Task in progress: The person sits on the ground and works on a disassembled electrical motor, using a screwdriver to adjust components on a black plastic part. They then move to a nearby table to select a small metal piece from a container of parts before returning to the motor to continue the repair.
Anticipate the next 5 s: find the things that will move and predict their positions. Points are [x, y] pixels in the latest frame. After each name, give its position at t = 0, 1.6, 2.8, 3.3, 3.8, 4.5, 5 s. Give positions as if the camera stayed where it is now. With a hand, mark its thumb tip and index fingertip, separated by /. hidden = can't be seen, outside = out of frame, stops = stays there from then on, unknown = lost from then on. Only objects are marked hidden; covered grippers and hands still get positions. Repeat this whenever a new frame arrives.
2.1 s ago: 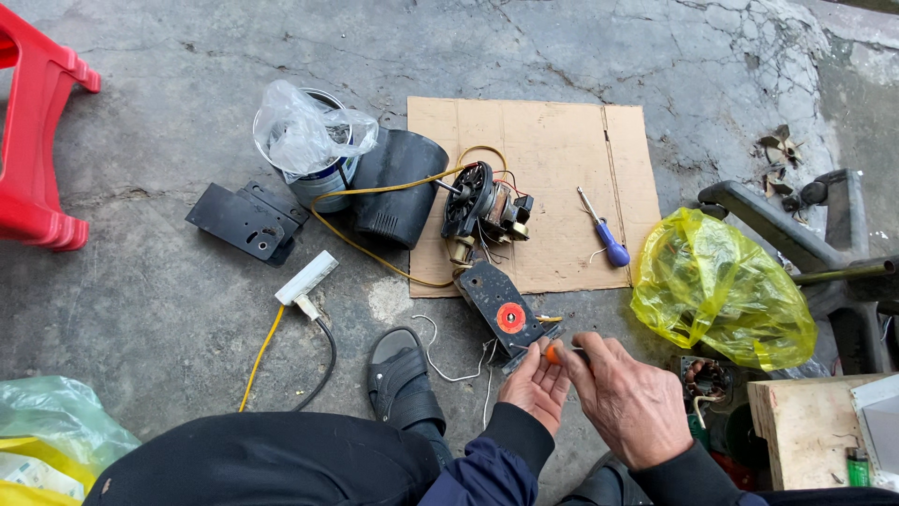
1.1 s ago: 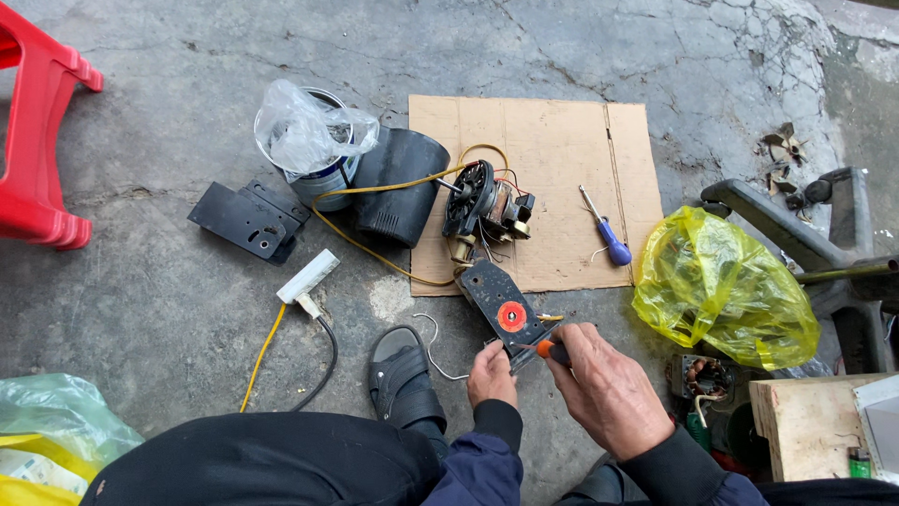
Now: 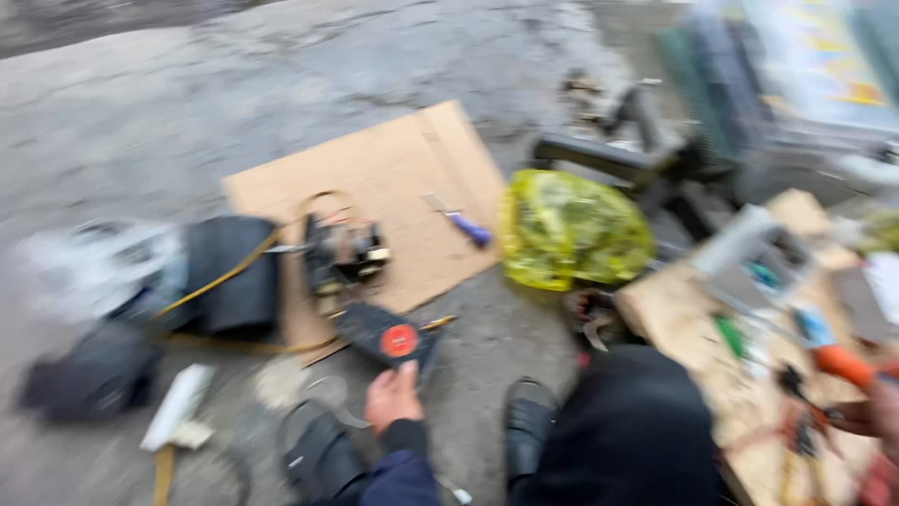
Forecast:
orange and black screwdriver: [840, 363] [826, 378] [890, 435] [726, 393] [598, 359] [499, 354] [511, 362]
small metal screw: hidden hidden hidden hidden [469, 328] [396, 334] [397, 334]
right hand: [820, 401]/[818, 349] [837, 383]/[857, 384] outside unknown

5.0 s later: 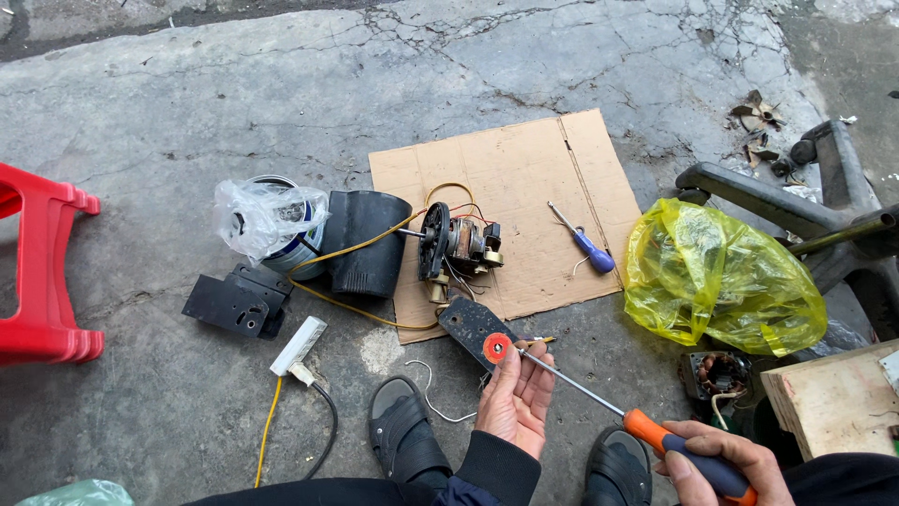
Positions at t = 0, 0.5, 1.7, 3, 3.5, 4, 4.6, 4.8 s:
orange and black screwdriver: [646, 429] [629, 428] [603, 359] [558, 305] [560, 300] [559, 296] [575, 316] [573, 315]
left hand: [510, 351]/[524, 344] [519, 358]/[530, 359] [466, 340]/[468, 345] [468, 351]/[460, 348] [470, 350]/[462, 348] [472, 350]/[467, 355] [469, 350]/[456, 350] [466, 356]/[452, 353]
right hand: [671, 454]/[694, 450] [614, 448]/[630, 406] [540, 343]/[532, 339] [502, 307]/[494, 308] [499, 308]/[492, 311] [499, 308]/[491, 310] [506, 312]/[498, 312] [505, 313]/[497, 313]

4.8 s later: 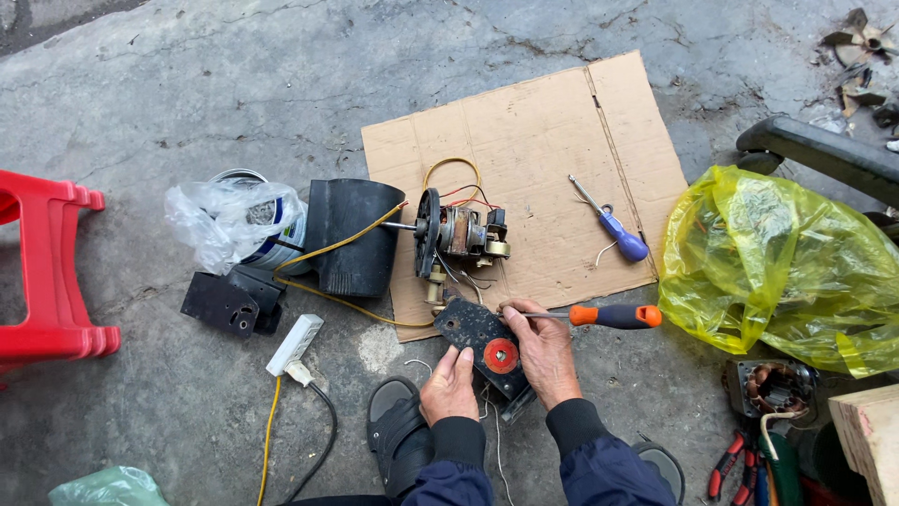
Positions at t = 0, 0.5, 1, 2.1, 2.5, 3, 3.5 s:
orange and black screwdriver: [587, 315] [587, 327] [595, 326] [608, 322] [589, 334] [557, 321] [553, 306]
right hand: [506, 312]/[498, 310] [509, 309]/[501, 306] [509, 309]/[500, 310] [517, 307]/[509, 308] [501, 332]/[494, 334] [488, 330]/[484, 328] [486, 327]/[484, 330]

